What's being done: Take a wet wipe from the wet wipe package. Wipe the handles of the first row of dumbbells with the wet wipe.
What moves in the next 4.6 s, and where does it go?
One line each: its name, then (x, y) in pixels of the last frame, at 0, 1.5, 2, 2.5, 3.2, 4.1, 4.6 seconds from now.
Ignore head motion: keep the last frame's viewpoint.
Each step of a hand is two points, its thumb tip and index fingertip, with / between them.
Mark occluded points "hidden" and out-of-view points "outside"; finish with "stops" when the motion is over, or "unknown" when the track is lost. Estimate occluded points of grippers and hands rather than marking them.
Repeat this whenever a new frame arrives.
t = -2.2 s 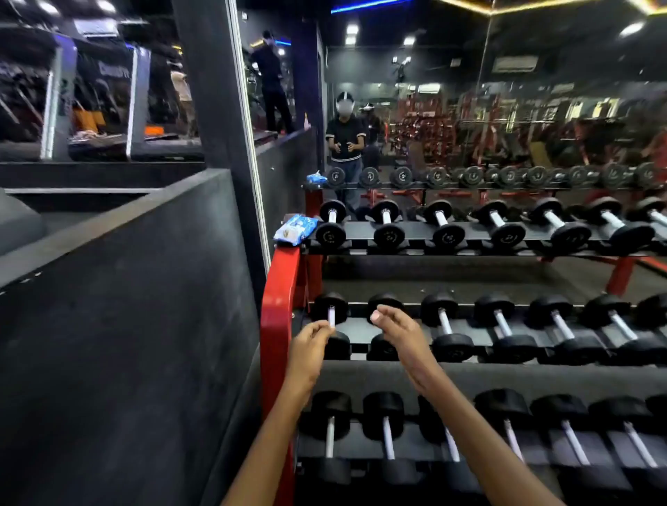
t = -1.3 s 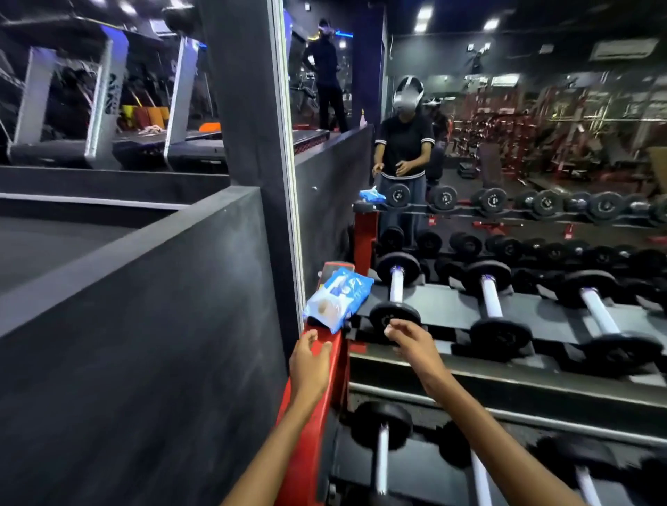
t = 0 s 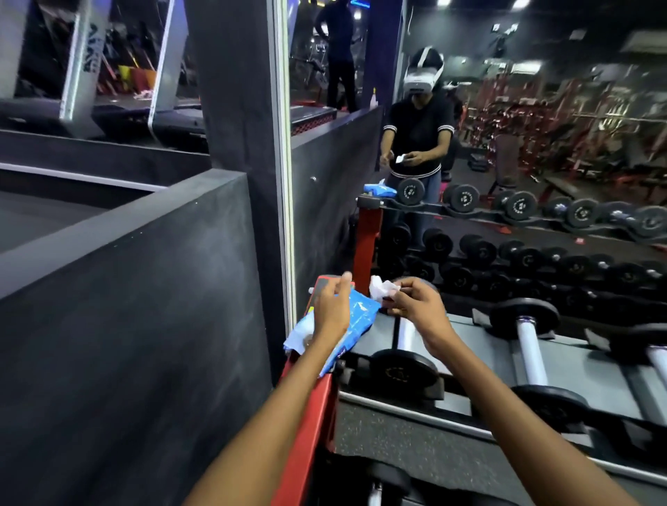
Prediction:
blue wet wipe package: (336, 330) (341, 340) (341, 340) (341, 340) (335, 327) (336, 315) (335, 319)
white wet wipe: (382, 289) (447, 353) (436, 366) (430, 369) (436, 354) (446, 340) (439, 343)
left hand: (347, 274)/(353, 288) (437, 352)/(442, 347) (416, 357)/(425, 348) (418, 378)/(420, 352) (374, 332)/(365, 311) (362, 316)/(354, 290) (382, 321)/(391, 304)
right hand: (390, 291)/(391, 291) (450, 354)/(452, 351) (454, 355)/(458, 351) (436, 375)/(432, 356) (439, 354)/(439, 347) (447, 341)/(442, 333) (441, 344)/(436, 334)

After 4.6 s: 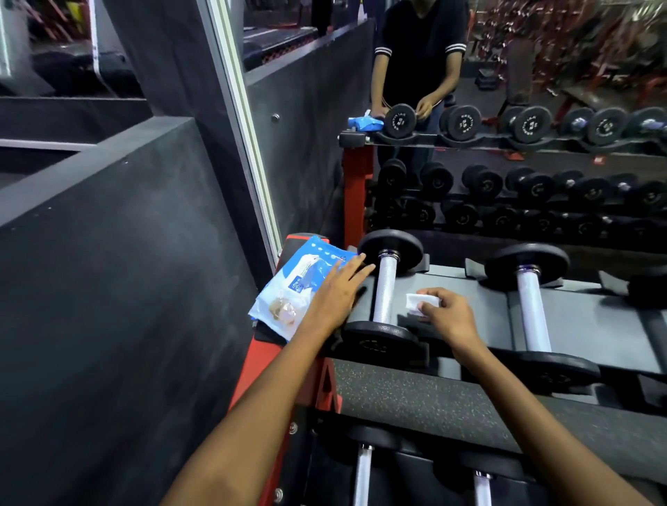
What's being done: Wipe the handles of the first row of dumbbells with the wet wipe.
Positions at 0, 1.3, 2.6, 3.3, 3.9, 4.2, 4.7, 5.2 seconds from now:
blue wet wipe package: (301, 287) (285, 281) stops
white wet wipe: (421, 305) (410, 300) (384, 323) (376, 320) (369, 318) (402, 321) (390, 320) (400, 314)
left hand: (356, 284)/(367, 263) (342, 259)/(315, 223) (363, 290)/(348, 261) (363, 296)/(351, 268) (364, 289)/(352, 261) stops
right hand: (423, 306)/(417, 295) (414, 302)/(406, 293) (391, 331)/(379, 332) (372, 312)/(359, 318) (387, 325)/(364, 322) (401, 322)/(386, 318) (388, 322)/(379, 321) (391, 311)/(384, 309)

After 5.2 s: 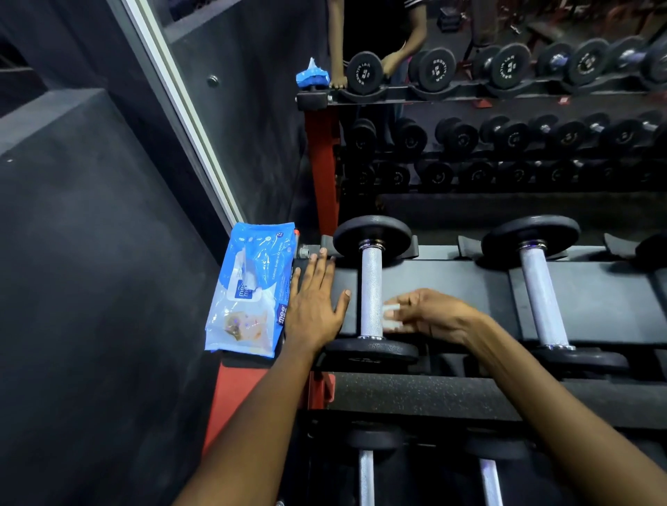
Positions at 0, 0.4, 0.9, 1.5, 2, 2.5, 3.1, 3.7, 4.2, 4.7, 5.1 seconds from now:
white wet wipe: (392, 316) (390, 300) (392, 260) (387, 325) (378, 256) (373, 277) (364, 255) hidden hidden (353, 245) (352, 249)
right hand: (381, 313)/(373, 311) (389, 304)/(383, 296) (389, 272)/(384, 266) (385, 309)/(377, 305) (383, 264)/(371, 268) (388, 295)/(363, 287) (380, 265)/(362, 263) (365, 278)/(349, 283) (357, 321)/(358, 326) (387, 251)/(358, 253) (378, 266)/(355, 254)

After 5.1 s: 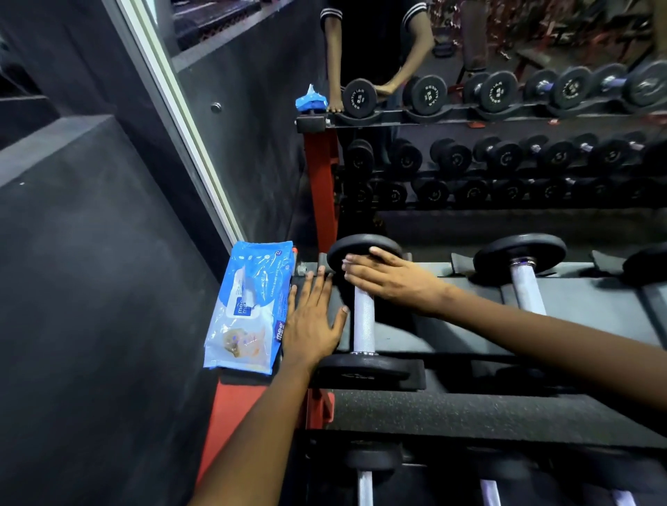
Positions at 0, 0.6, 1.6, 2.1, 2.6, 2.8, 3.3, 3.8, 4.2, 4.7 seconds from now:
white wet wipe: (348, 266) (359, 268) (382, 276) (354, 277) (374, 281) (364, 260) (359, 269) (354, 276) (350, 283) (360, 343)
right hand: (374, 283)/(351, 271) (375, 274)/(357, 264) (370, 267)/(368, 267) (371, 273)/(364, 269) (364, 270)/(372, 272) (362, 256)/(352, 250) (373, 289)/(375, 293) (358, 279)/(357, 281) (359, 299)/(359, 306) (385, 345)/(369, 352)

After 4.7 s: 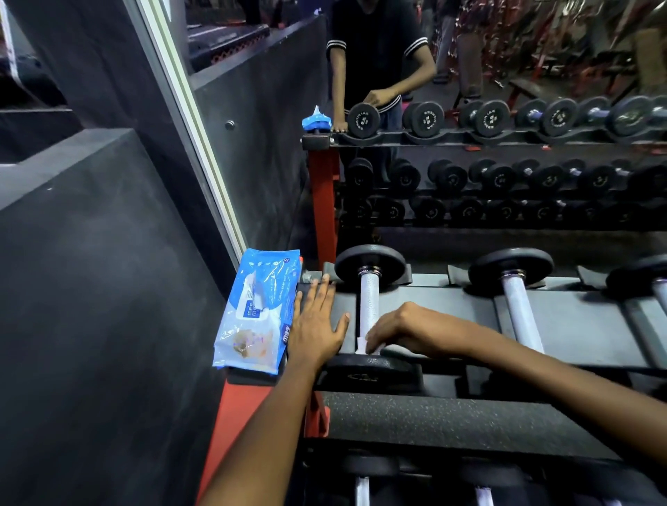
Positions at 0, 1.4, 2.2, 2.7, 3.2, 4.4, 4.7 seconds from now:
white wet wipe: (363, 345) (358, 345) (519, 324) (563, 339) (547, 359) (545, 358) (554, 360)
left hand: (346, 313)/(330, 279) (346, 309)/(329, 279) (449, 301)/(436, 268) (479, 311)/(441, 280) (479, 310)/(441, 279) (474, 308)/(441, 278) (479, 310)/(442, 277)
right hand: (385, 347)/(370, 353) (360, 345)/(366, 352) (520, 327)/(513, 315) (566, 344)/(551, 335) (556, 365)/(530, 362) (539, 350)/(530, 347) (530, 348)/(501, 352)

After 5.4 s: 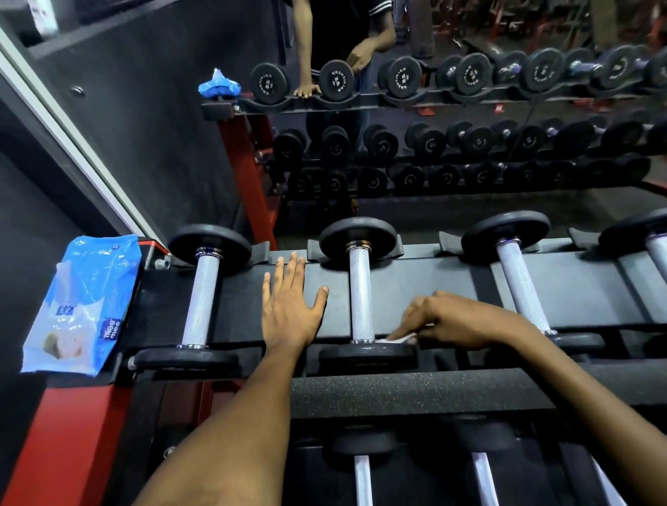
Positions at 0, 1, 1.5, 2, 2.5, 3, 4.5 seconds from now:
white wet wipe: (398, 340) (376, 263) (380, 308) (379, 313) (374, 275) (365, 273) (357, 271)
right hand: (408, 337)/(385, 336) (374, 269)/(368, 266) (379, 317)/(376, 316) (376, 316)/(376, 312) (368, 280)/(365, 276) (368, 277)/(364, 270) (379, 291)/(354, 285)

